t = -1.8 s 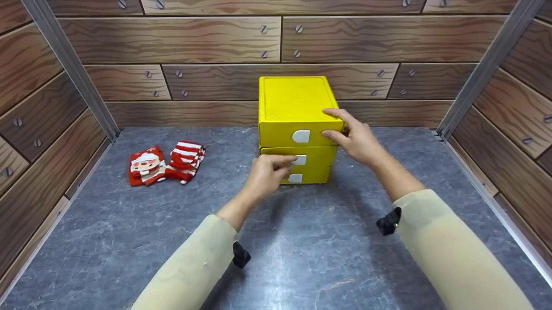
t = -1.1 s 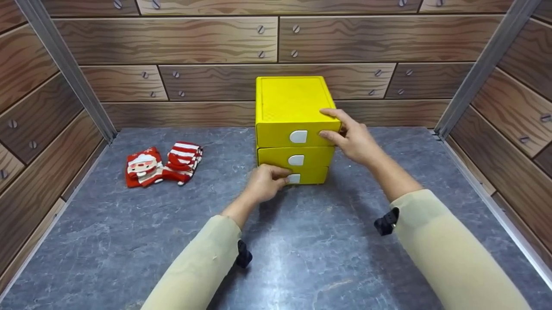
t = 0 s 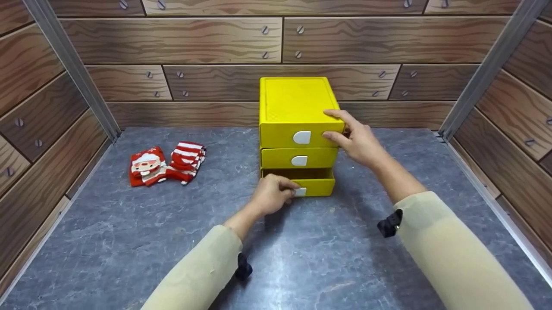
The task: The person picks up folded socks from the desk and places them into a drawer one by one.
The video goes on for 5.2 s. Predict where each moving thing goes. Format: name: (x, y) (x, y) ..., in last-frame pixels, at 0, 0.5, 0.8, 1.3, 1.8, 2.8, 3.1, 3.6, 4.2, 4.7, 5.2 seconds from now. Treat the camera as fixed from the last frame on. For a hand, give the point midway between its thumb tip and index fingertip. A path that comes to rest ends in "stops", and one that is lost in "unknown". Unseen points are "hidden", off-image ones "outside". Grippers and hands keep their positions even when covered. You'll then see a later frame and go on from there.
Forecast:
yellow plastic drawer: (301, 184) (301, 200) (302, 209) (303, 220) stops
red and white striped folded socks: (186, 162) (186, 162) (186, 162) (186, 162) (186, 162) (186, 162) (186, 162) (186, 162) (191, 162) (201, 166) (204, 168)
left hand: (304, 194) (306, 210) (306, 220) (308, 232) (308, 234) (229, 163) (203, 144) (193, 146) (199, 155) (206, 161) (212, 167)

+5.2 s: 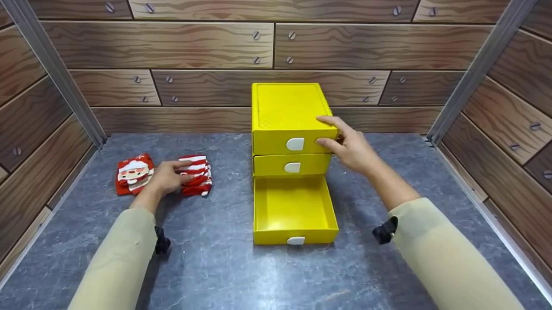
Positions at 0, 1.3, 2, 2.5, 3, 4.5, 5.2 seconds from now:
red and white striped folded socks: (195, 176) (202, 180) (216, 183) (249, 188) (282, 194) (311, 210) (312, 210)
left hand: (203, 173) (212, 176) (227, 179) (258, 185) (289, 191) (318, 215) (318, 216)

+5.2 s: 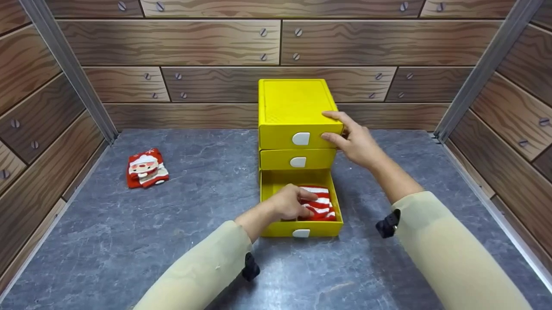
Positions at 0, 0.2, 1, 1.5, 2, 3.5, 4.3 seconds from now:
red Santa folded socks: (147, 169) (147, 169) (147, 169) (147, 169) (147, 169) (158, 169) (179, 181)
left hand: (323, 210) (323, 209) (283, 191) (212, 159) (161, 150) (163, 174) (187, 180)

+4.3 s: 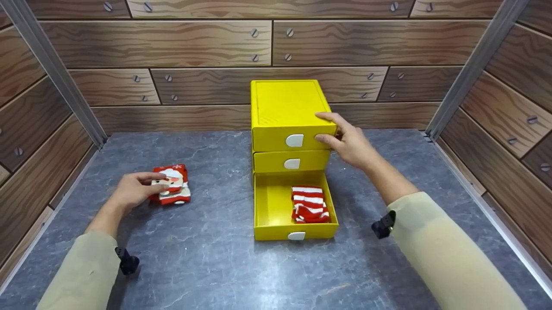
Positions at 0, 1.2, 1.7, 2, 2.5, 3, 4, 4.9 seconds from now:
red Santa folded socks: (171, 185) (196, 188) (219, 187) (231, 192) (253, 198) (270, 199) (278, 198) (278, 203)
left hand: (179, 184) (203, 183) (226, 182) (238, 186) (260, 192) (274, 193) (283, 196) (281, 206)

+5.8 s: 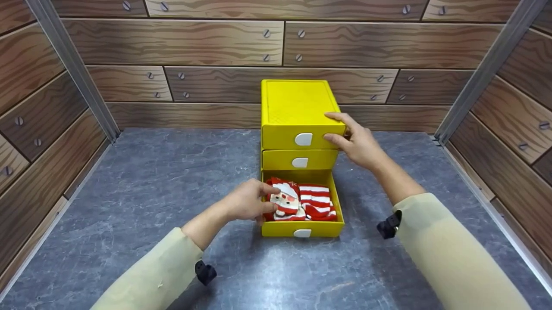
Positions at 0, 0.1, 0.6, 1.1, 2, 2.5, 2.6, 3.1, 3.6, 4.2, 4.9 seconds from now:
yellow plastic drawer: (303, 224) (303, 224) (303, 224) (303, 224) (303, 224) (303, 224) (303, 224) (304, 219) (303, 209) (302, 199) (301, 188)
left hand: (288, 203) (287, 202) (283, 202) (290, 222) (307, 238) (311, 239) (311, 239) (312, 233) (311, 221) (309, 209) (306, 196)

